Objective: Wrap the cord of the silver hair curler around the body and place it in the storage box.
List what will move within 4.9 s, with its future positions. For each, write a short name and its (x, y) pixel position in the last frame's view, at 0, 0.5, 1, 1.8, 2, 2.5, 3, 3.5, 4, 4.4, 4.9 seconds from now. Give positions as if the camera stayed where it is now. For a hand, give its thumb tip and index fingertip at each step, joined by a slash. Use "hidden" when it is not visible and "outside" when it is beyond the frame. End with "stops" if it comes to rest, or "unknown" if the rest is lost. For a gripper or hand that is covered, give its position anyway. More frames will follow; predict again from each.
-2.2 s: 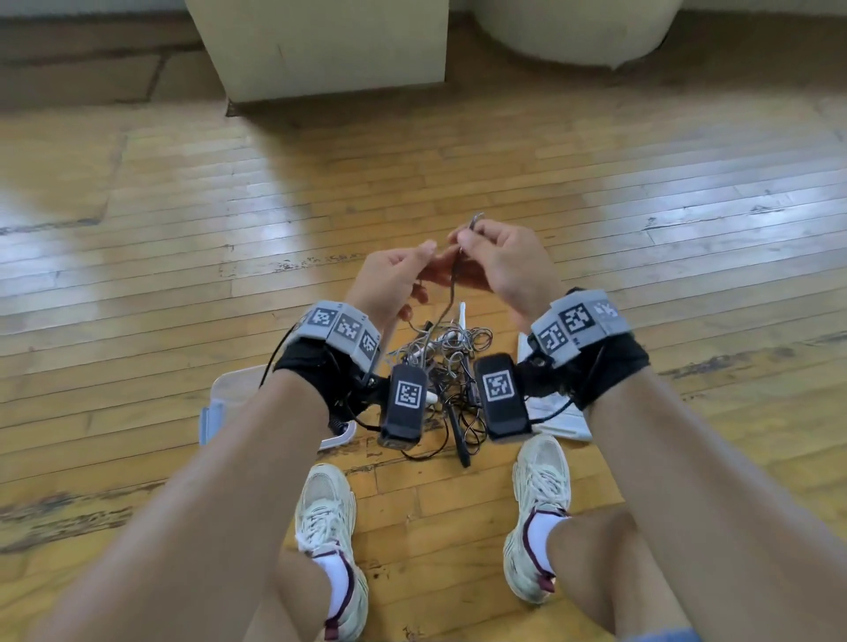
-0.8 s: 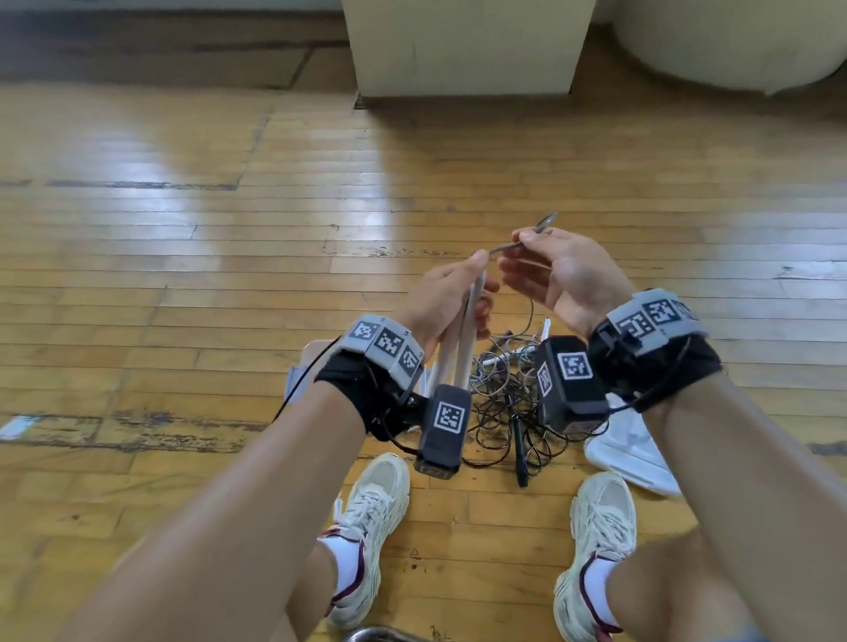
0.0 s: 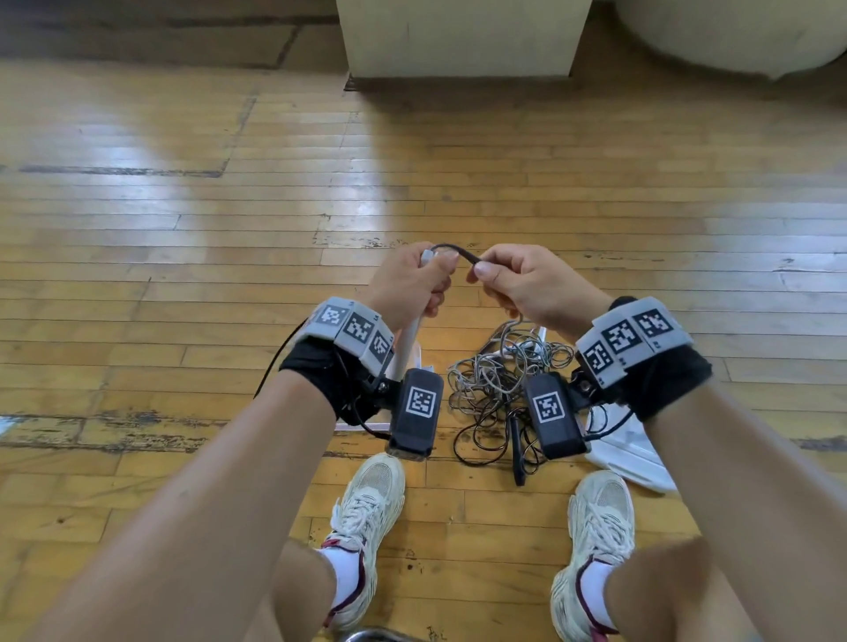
silver-white twin-handled curler with gray cord (jump-rope-like): (412, 318) (420, 300) (443, 286) (484, 278) (487, 299) (490, 303) (489, 310) (495, 288) (508, 382) (492, 367) (497, 373)
left hand: (454, 256)/(455, 272) (423, 204)/(417, 238) (403, 216)/(410, 233) (439, 241)/(446, 256) (496, 302)/(494, 286) (521, 312)/(485, 306) (518, 320)/(483, 319) (518, 282)/(497, 312) (549, 399)/(518, 382) (522, 375)/(480, 373) (514, 397)/(491, 365)
right hand: (477, 269)/(471, 287) (462, 279)/(449, 303) (467, 286)/(461, 312) (511, 285)/(503, 279) (505, 307)/(500, 303) (516, 292)/(519, 282) (532, 295)/(536, 310) (548, 294)/(530, 295) (553, 358)/(550, 367) (533, 324)/(537, 347) (536, 317)/(529, 327)

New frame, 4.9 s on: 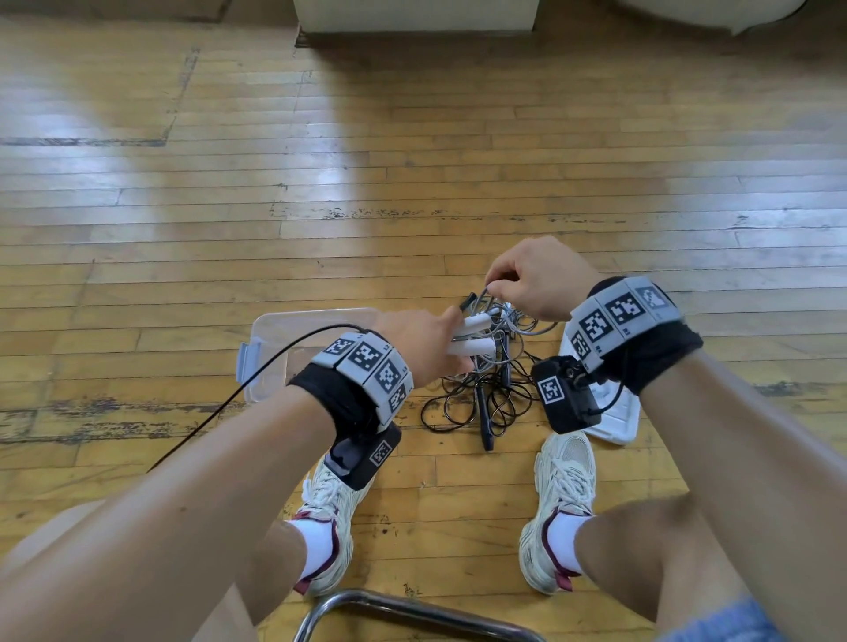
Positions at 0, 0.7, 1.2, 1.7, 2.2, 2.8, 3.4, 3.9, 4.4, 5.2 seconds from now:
silver-white twin-handled curler with gray cord (jump-rope-like): (453, 338) (427, 279) (422, 255) (424, 253) (424, 252) (441, 324) (436, 292) (421, 280) (407, 269) (419, 236)
left hand: (470, 360)/(447, 330) (450, 283)/(423, 272) (444, 252)/(429, 253) (436, 219)/(445, 246) (427, 264)/(423, 247) (428, 326)/(437, 312) (414, 301)/(427, 278) (431, 277)/(408, 278) (418, 268)/(396, 271) (421, 184)/(446, 232)
right hand: (489, 278)/(483, 289) (465, 272)/(466, 276) (466, 232)/(456, 252) (474, 246)/(461, 258) (485, 233)/(479, 247) (483, 246)/(485, 263) (475, 248)/(464, 287) (469, 255)/(458, 284) (452, 262)/(440, 248) (479, 229)/(460, 247)

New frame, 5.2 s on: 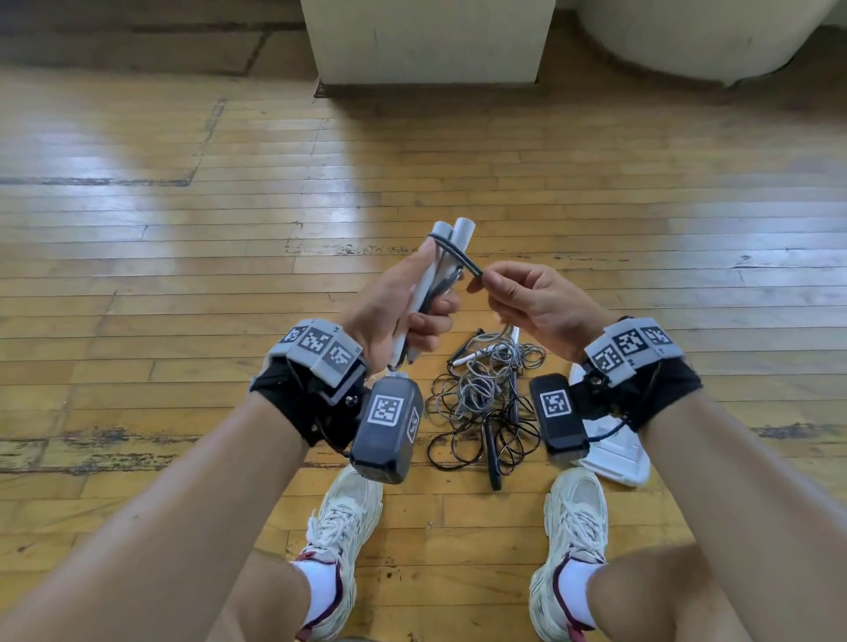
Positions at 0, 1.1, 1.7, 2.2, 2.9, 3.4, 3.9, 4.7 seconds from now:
silver-white twin-handled curler with gray cord (jump-rope-like): (431, 283) (444, 305) (438, 301) (439, 286) (465, 403) (483, 402) (445, 336) (446, 306)
left hand: (434, 236)/(457, 280) (449, 270)/(461, 304) (440, 266)/(455, 295) (441, 250)/(464, 281) (484, 401)/(462, 418) (505, 405)/(474, 415) (457, 333)/(436, 339) (463, 317)/(451, 301)
right hand: (488, 278)/(470, 294) (478, 321)/(466, 331) (467, 290)/(468, 308) (480, 290)/(483, 303) (486, 378)/(474, 375) (482, 372)/(471, 362) (462, 329)/(460, 323) (470, 302)/(477, 311)

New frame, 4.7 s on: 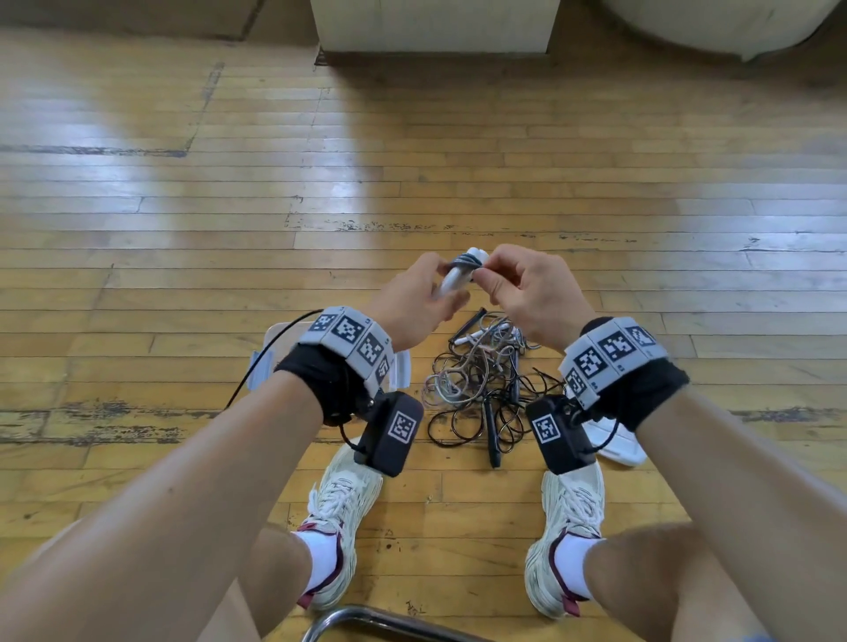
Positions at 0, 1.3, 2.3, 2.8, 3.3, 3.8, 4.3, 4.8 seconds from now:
silver-white twin-handled curler with gray cord (jump-rope-like): (451, 279) (449, 270) (467, 262) (463, 259) (460, 261) (448, 239) (450, 238) (458, 265)
left hand: (468, 291)/(456, 275) (444, 273)/(437, 270) (492, 279)/(478, 285) (446, 288)/(437, 279) (464, 272)/(448, 258) (449, 248)/(448, 264) (450, 232)/(467, 241) (462, 245)/(466, 269)
right hand: (476, 275)/(483, 286) (480, 272)/(471, 294) (486, 244)/(481, 231) (477, 231)/(481, 239) (474, 242)/(461, 227) (486, 230)/(488, 214) (472, 243)/(473, 250) (487, 250)/(490, 214)

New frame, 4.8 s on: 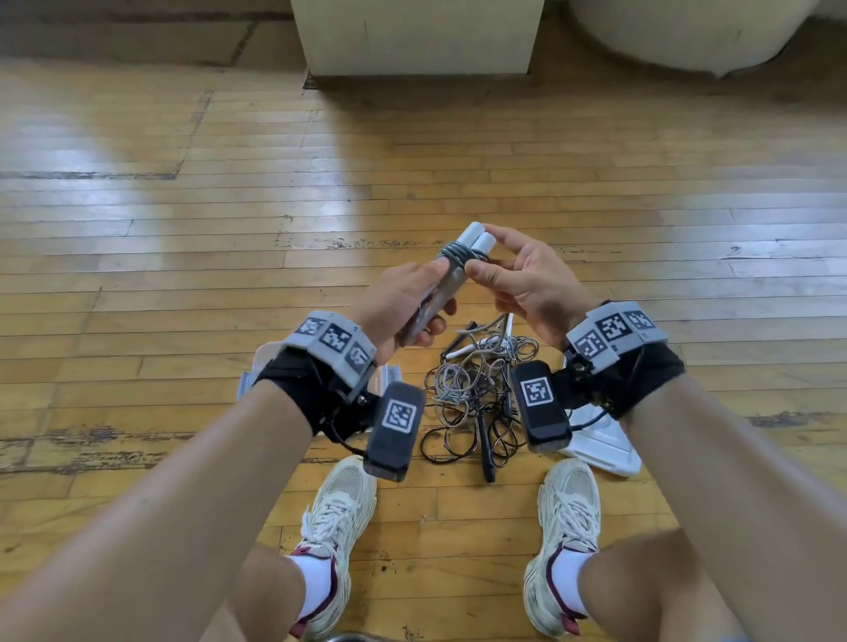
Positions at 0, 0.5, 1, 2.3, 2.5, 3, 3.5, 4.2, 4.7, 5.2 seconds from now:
silver-white twin-handled curler with gray cord (jump-rope-like): (443, 282) (443, 269) (433, 262) (443, 284) (441, 282) (435, 269) (425, 270) (412, 253) (427, 260) (435, 273)
left hand: (446, 263)/(451, 286) (445, 280)/(426, 263) (439, 273)/(435, 262) (446, 302)/(452, 314) (450, 296)/(450, 308) (440, 286)/(439, 290) (423, 253)/(426, 284) (410, 241)/(417, 265) (421, 237)/(439, 268) (437, 236)/(464, 269)
right hand: (470, 268)/(473, 232) (458, 256)/(464, 243) (461, 277)/(447, 282) (455, 272)/(454, 267) (449, 277)/(452, 276) (466, 257)/(465, 265) (451, 289)/(451, 287) (435, 331)/(440, 286) (451, 254)/(448, 287) (448, 238)/(442, 208)

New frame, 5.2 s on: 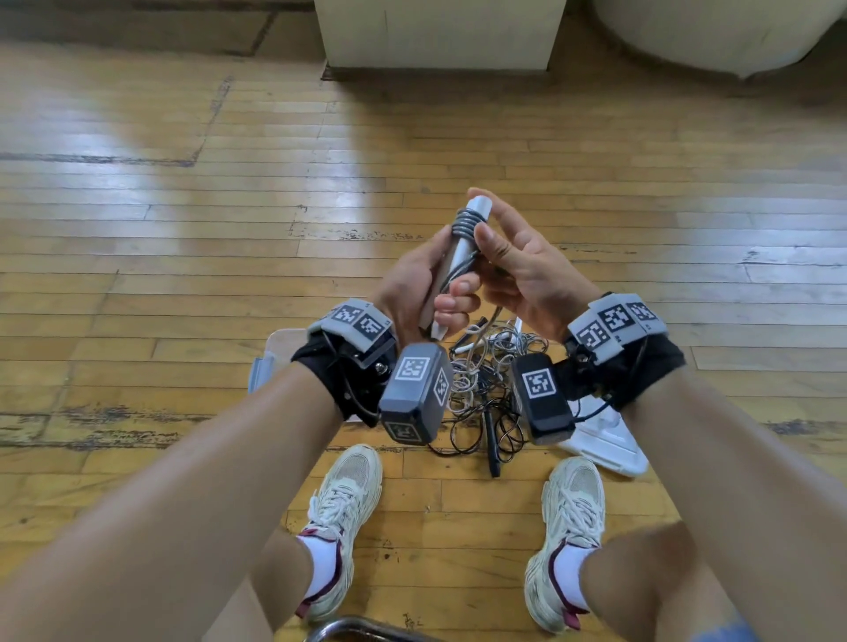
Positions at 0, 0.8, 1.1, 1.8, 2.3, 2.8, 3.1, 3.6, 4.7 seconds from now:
silver-white twin-handled curler with gray cord (jump-rope-like): (454, 261) (491, 232) (485, 245) (456, 278) (459, 283) (437, 270) (432, 268) (447, 286) (441, 276)
left hand: (458, 224)/(484, 257) (486, 236)/(481, 257) (465, 254)/(481, 270) (449, 272)/(474, 301) (448, 309)/(439, 293) (432, 278)/(436, 290) (420, 273)/(434, 280) (455, 320)/(435, 299) (445, 294)/(452, 301)
right hand: (469, 225)/(463, 196) (527, 213)/(531, 218) (513, 262)/(506, 271) (477, 263)/(464, 253) (467, 271)/(467, 275) (469, 275)/(456, 294) (459, 261)/(462, 250) (459, 279)/(475, 243) (445, 271)/(465, 262)

